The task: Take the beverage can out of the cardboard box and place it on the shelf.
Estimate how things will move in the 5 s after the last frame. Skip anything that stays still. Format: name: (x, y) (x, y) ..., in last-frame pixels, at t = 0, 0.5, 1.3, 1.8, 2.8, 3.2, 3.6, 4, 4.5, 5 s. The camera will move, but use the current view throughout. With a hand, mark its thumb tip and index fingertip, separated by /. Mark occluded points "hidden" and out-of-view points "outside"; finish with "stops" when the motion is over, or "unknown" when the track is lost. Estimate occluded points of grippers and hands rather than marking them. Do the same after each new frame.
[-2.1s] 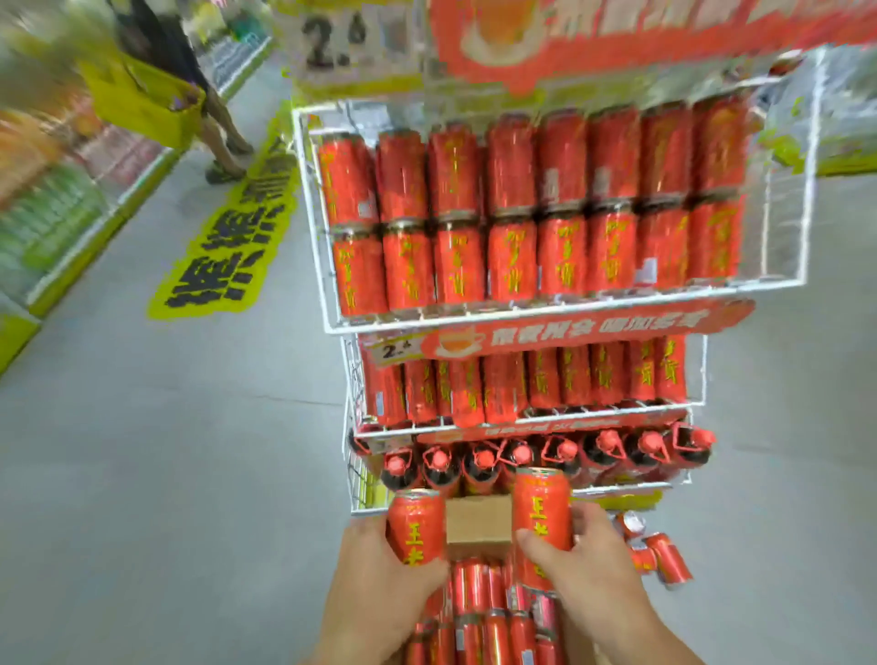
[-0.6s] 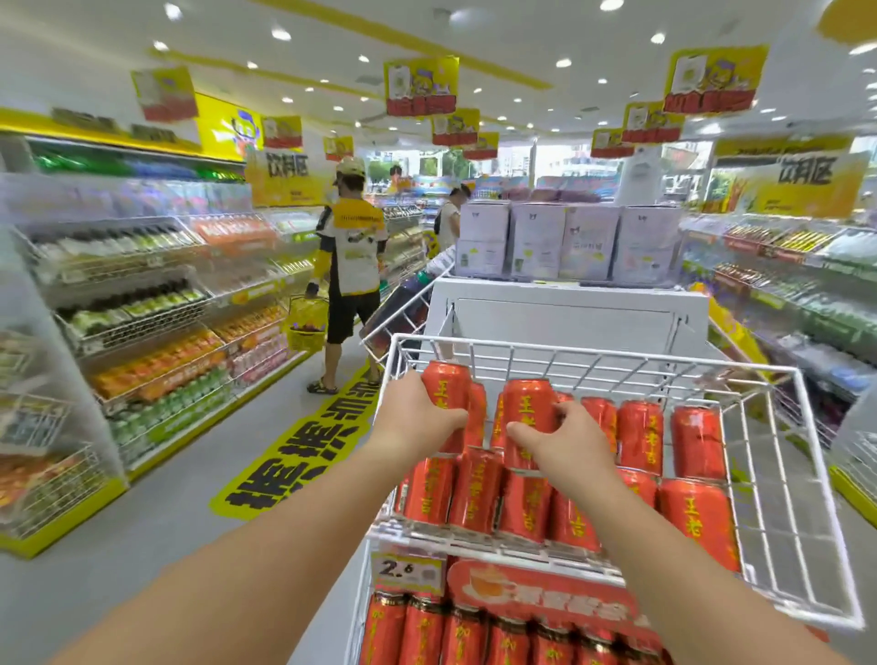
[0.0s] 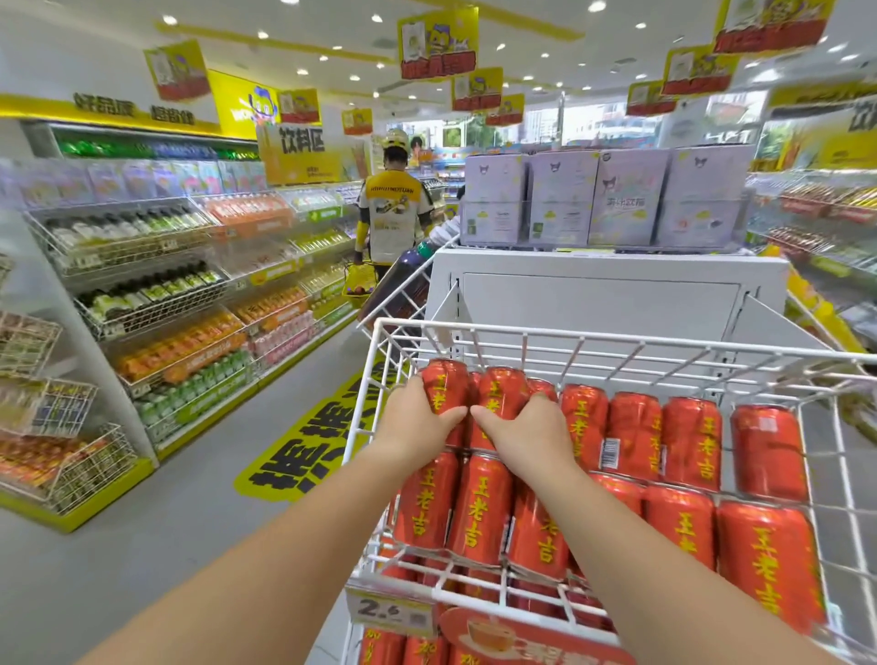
left hand: (467, 409)/(438, 396) (459, 434)/(413, 377) outside/(397, 595) outside outside outside outside outside outside outside
right hand: (474, 404)/(519, 412) (476, 420)/(538, 385) outside/(493, 610) outside outside outside outside outside outside outside

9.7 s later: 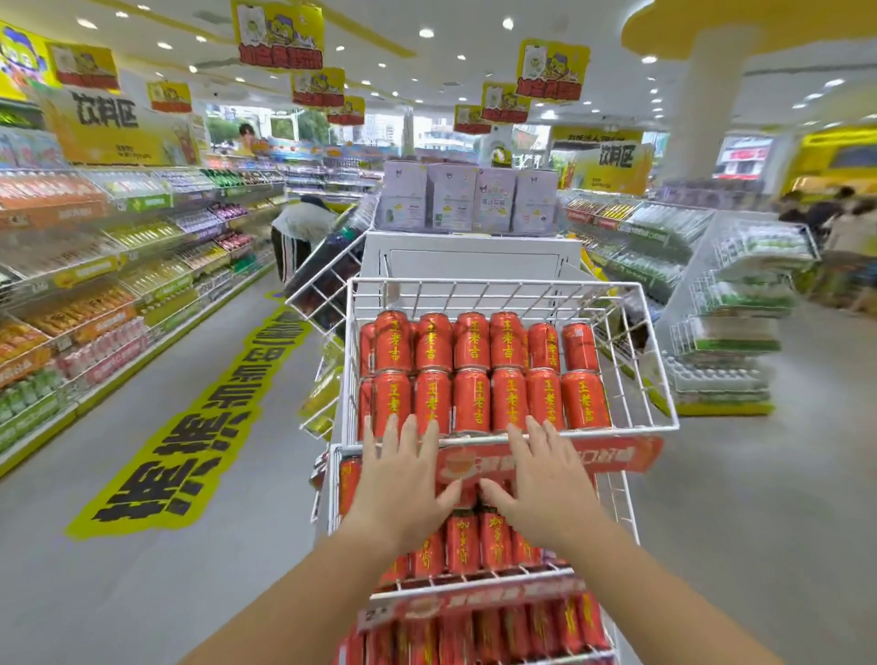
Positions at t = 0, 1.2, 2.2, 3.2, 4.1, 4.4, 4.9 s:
red herbal tea can: hidden outside outside outside outside (445, 577) (516, 395)
red herbal tea can: hidden outside outside outside outside (531, 597) (600, 398)
left hand: (460, 478)/(432, 419) outside outside outside outside (475, 612)/(447, 589) (546, 401)/(526, 393)
right hand: (482, 473)/(509, 418) outside outside outside outside/(498, 654) (503, 581)/(535, 541) (576, 387)/(595, 364)

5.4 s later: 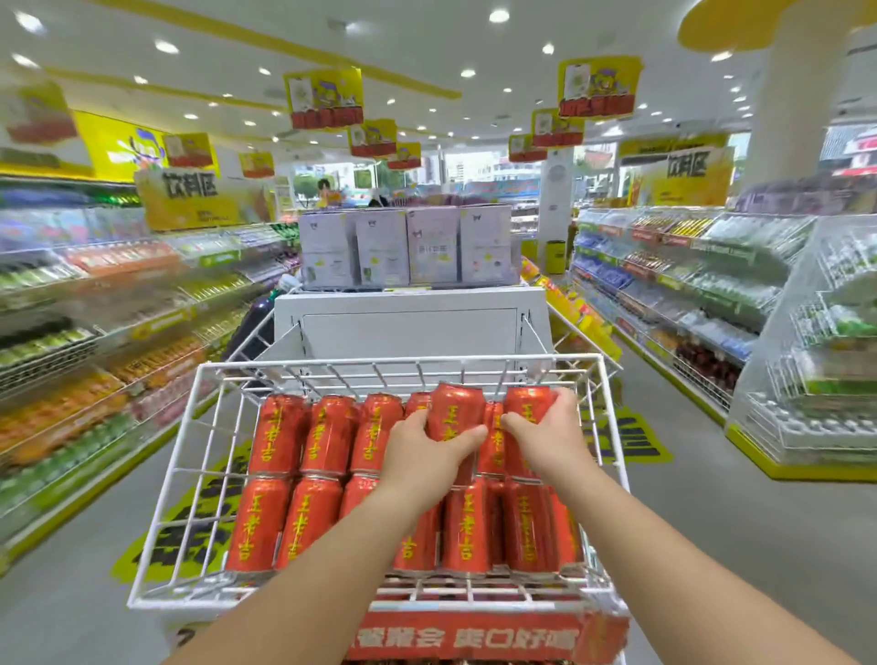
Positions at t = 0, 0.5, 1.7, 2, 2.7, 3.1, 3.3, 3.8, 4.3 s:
red herbal tea can: (455, 428) (480, 421) (468, 429) stops
left hand: (494, 426)/(457, 429) (506, 422)/(460, 385) (486, 428)/(452, 395) (484, 431)/(446, 391) (448, 537)/(419, 466) (339, 658)/(332, 573) outside/(277, 595) outside outside
right hand: (498, 418)/(539, 401) (499, 418)/(531, 409) (515, 445)/(549, 412) (514, 446)/(548, 414) (485, 519)/(524, 465) (374, 636)/(440, 549) outside/(397, 612) outside outside

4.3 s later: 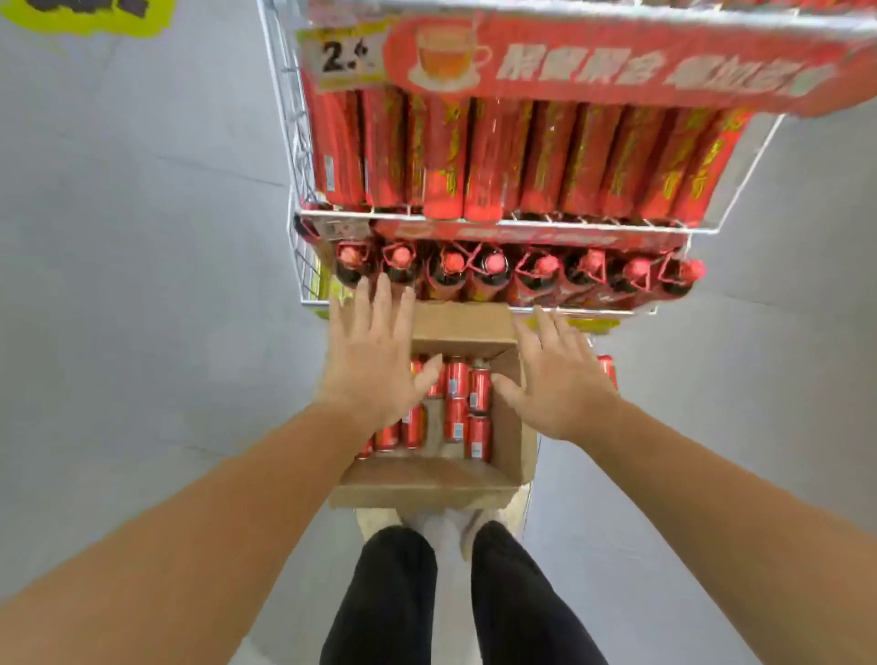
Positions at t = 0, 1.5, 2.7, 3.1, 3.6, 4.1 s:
red herbal tea can: hidden (409, 372) (415, 167) hidden hidden hidden
red herbal tea can: (455, 420) (448, 420) (647, 214) hidden hidden hidden
left hand: (438, 353)/(402, 293) (417, 389)/(402, 380) (434, 285)/(379, 223) unknown
right hand: (494, 370)/(520, 312) (434, 415)/(449, 407) (604, 196)/(673, 149) unknown

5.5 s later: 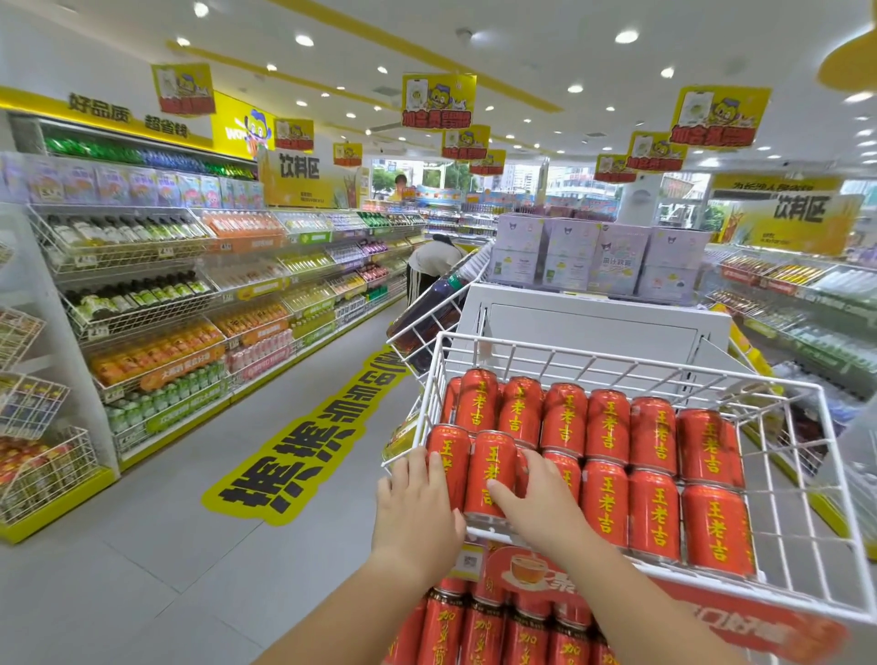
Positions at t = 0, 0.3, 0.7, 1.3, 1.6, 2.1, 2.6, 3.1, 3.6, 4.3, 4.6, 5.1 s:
left hand: (459, 516)/(430, 462) (466, 555)/(442, 482) (465, 653)/(448, 552) outside outside outside outside outside outside outside outside outside
right hand: (489, 478)/(513, 450) (496, 535)/(529, 476) (503, 661)/(531, 574) outside outside outside outside outside outside outside outside outside/(549, 646)

